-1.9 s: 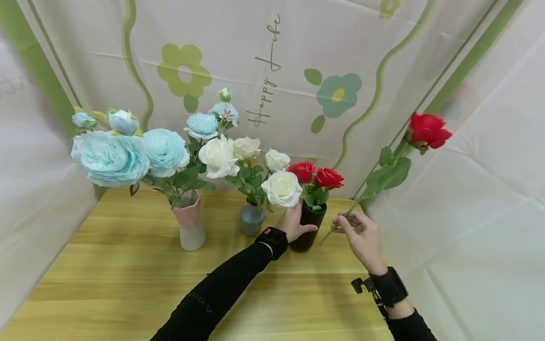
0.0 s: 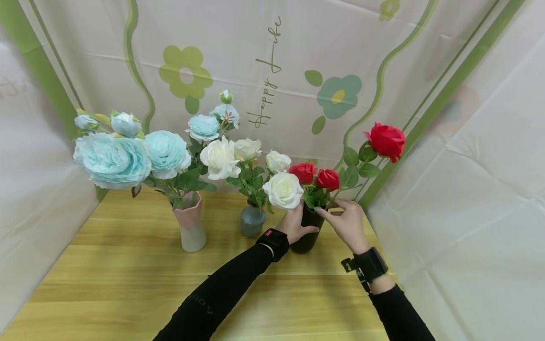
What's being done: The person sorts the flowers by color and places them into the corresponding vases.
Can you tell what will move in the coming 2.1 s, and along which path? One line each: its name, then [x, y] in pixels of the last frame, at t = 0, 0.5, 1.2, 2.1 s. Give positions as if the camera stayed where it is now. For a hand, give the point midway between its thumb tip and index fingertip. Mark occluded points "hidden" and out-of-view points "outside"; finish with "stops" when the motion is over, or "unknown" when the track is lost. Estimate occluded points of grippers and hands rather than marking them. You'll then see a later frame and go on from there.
long-stemmed red rose: [385, 142] [378, 171] stops
left hand: [311, 213] [312, 213] [311, 214] [296, 224]
right hand: [323, 209] [327, 211] [327, 215] [328, 235]

